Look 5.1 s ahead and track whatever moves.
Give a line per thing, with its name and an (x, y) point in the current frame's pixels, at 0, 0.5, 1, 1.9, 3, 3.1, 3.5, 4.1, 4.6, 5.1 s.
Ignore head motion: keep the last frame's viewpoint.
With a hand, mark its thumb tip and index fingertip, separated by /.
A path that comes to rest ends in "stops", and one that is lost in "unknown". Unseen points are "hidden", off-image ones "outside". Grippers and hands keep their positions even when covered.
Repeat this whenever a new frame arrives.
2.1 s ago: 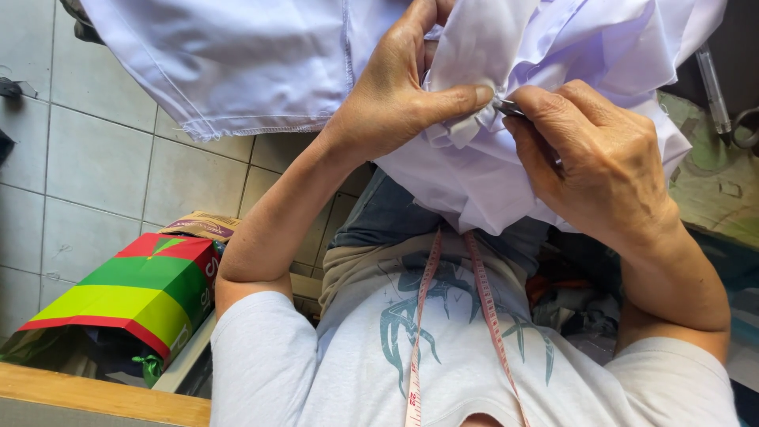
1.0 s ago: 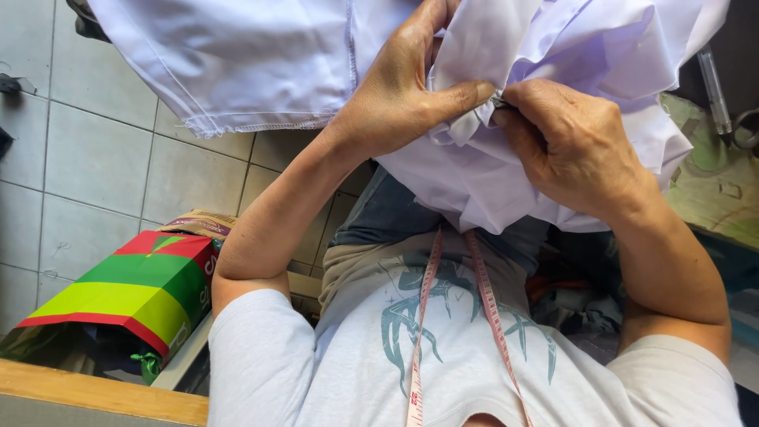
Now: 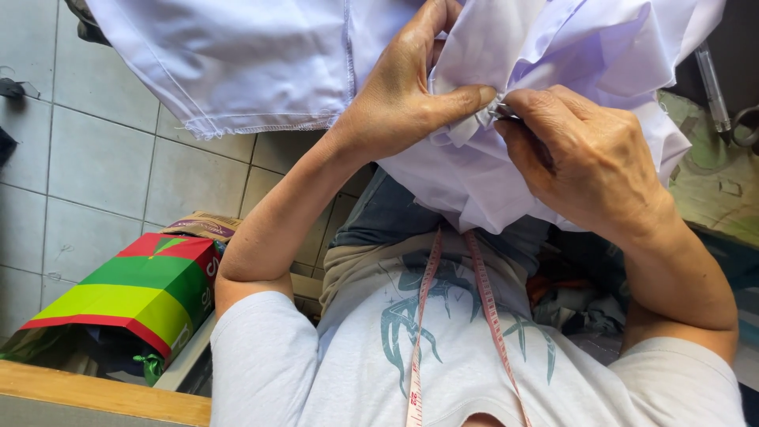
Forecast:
pale lavender-white garment: (465, 65) (464, 67) (480, 26) (474, 64) (468, 71) (469, 74) (466, 75) stops
small black thread snips: (516, 116) (506, 112) (589, 24) (502, 242) (513, 107) (510, 109) (504, 113) (499, 113) (498, 113) (506, 115)
left hand: (494, 91)/(480, 44) (492, 88)/(485, 37) (506, 144)/(519, 77) (386, 119)/(435, 68) (463, 96)/(449, 57) (464, 96)/(447, 59) (466, 98)/(444, 64) (467, 100)/(446, 73) (465, 105)/(437, 83) (465, 106)/(435, 83)
right hand: (506, 115)/(506, 101) (496, 117)/(501, 102) (598, 39)/outside (503, 237)/(491, 203) (487, 112)/(496, 109) (484, 110)/(492, 104) (484, 107)/(488, 93) (482, 105)/(485, 101) (472, 114)/(483, 103) (483, 114)/(489, 104)

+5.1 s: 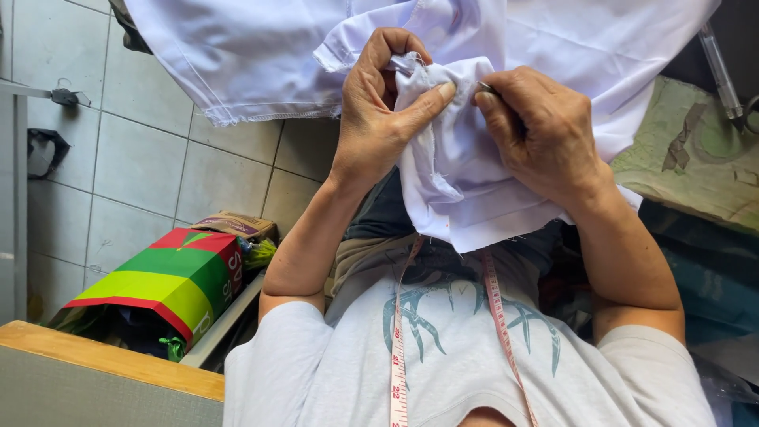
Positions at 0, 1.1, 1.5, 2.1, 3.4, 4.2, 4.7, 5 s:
small black thread snips: (498, 98) (512, 101) (500, 108) (499, 113) (501, 118) (498, 122) stops
right hand: (476, 98)/(482, 89) (483, 92)/(489, 90) (472, 100)/(479, 94) (476, 111)/(479, 106) stops

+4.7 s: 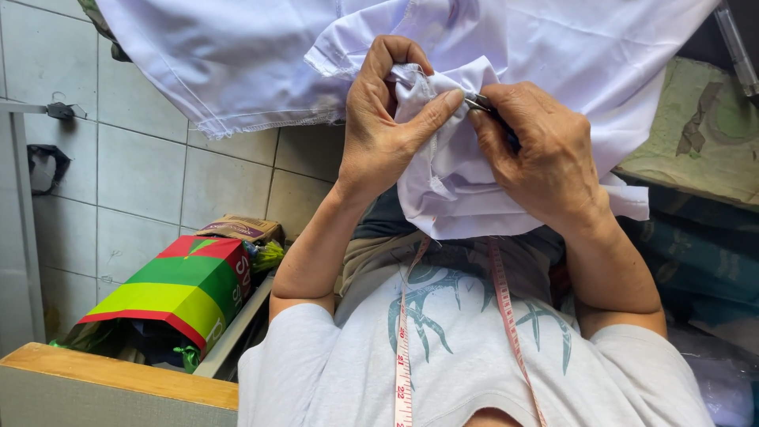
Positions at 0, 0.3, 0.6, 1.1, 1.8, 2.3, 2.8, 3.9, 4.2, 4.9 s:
pale lavender-white garment: (451, 68) (449, 67) (452, 67) (450, 67) (444, 68) (443, 69) (442, 69) (433, 73) stops
left hand: (462, 92)/(425, 75) (461, 92)/(423, 76) (461, 91)/(423, 75) (461, 94)/(424, 74) (454, 96)/(420, 74) (452, 95)/(421, 76) (453, 101)/(422, 72) (442, 104)/(409, 80) stops
right hand: (478, 109)/(479, 99) (480, 110)/(478, 97) (480, 109)/(479, 97) (481, 108)/(486, 97) (475, 114)/(475, 106) (477, 108)/(480, 103) (491, 100)/(497, 103) (463, 120)/(467, 111) (464, 121)/(468, 110) (467, 114)/(470, 109)

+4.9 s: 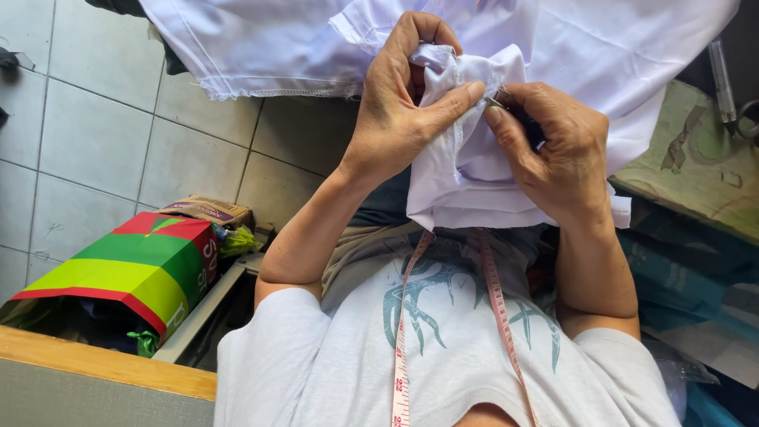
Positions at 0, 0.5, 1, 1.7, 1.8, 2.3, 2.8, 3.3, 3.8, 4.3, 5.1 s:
small black thread snips: (517, 115) (516, 112) (514, 103) (511, 108) (511, 108) (520, 108) (518, 111) (502, 103) (504, 109) (516, 108) (509, 100)
right hand: (492, 106)/(495, 101) (494, 108)/(496, 99) (502, 100)/(497, 98) (496, 105)/(502, 97) (499, 105)/(505, 100) (494, 102)/(503, 98) (498, 107)/(502, 96) (496, 103)/(503, 100) (490, 108)/(496, 109) (496, 105)/(503, 96) (500, 102)/(507, 89)

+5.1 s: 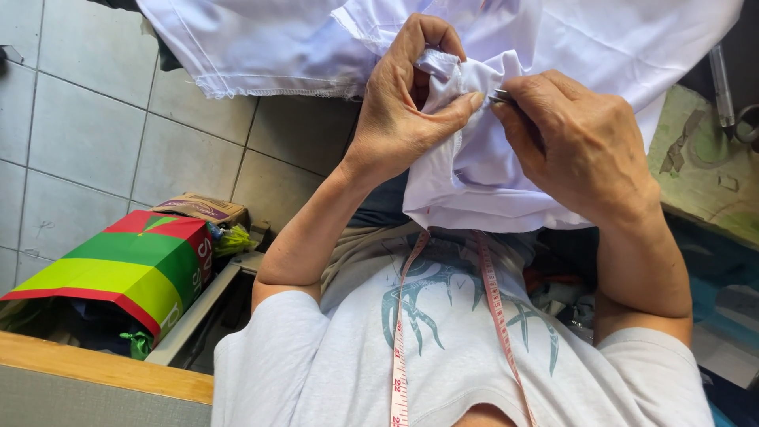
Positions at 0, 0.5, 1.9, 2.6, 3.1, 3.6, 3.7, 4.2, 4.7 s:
pale lavender-white garment: (476, 59) (476, 59) (572, 63) (538, 71) (548, 77) (549, 65) (544, 63) (531, 59) (528, 61)
small black thread snips: (510, 101) (510, 108) hidden (514, 230) (574, 189) (641, 143) (591, 112) (577, 105) (578, 106)
left hand: (477, 95)/(454, 66) (478, 96)/(455, 66) (567, 55)/(586, 52) (548, 45)/outside (543, 42)/outside (557, 90)/(564, 64) (555, 88)/(565, 62) (552, 83)/(560, 60) (551, 88)/(557, 62)
right hand: (500, 103)/(508, 90) (492, 105)/(495, 104) (668, 342)/(648, 351) (527, 197)/(503, 157) unknown

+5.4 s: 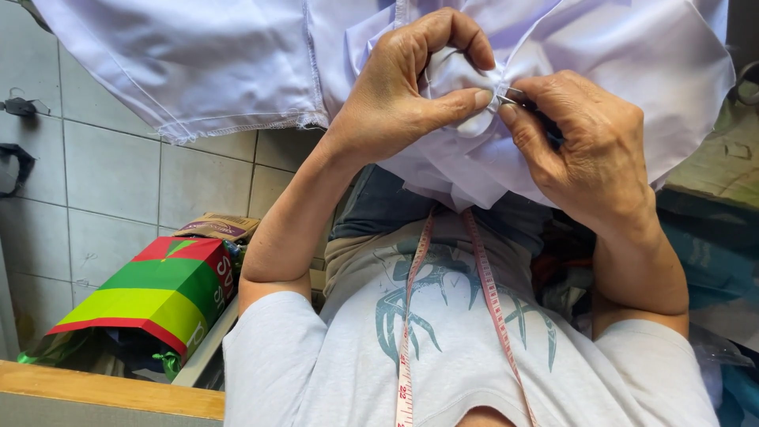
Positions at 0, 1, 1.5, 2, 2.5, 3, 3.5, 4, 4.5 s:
pale lavender-white garment: (457, 71) (457, 69) (446, 71) (447, 73) (447, 72) (445, 75) (454, 84) (444, 91) (443, 89)
small black thread snips: (530, 107) (566, 104) (511, 164) (564, 81) (586, 118) (530, 186) (495, 259) (550, 177) (528, 121)
left hand: (489, 96)/(485, 68) (481, 93)/(483, 65) (477, 94)/(474, 66) (483, 96)/(480, 76) (492, 93)/(478, 75) (493, 85)/(480, 75) (472, 108)/(464, 77) (471, 145)/(467, 138) (479, 144)/(466, 129)
right hand: (504, 103)/(511, 91) (499, 102)/(536, 81) (499, 113)/(513, 113) (533, 58)/(538, 56) (540, 98)/(552, 99) (506, 174)/(517, 161) (486, 248)/(463, 214) (519, 152)/(509, 126) (518, 109)/(506, 94)

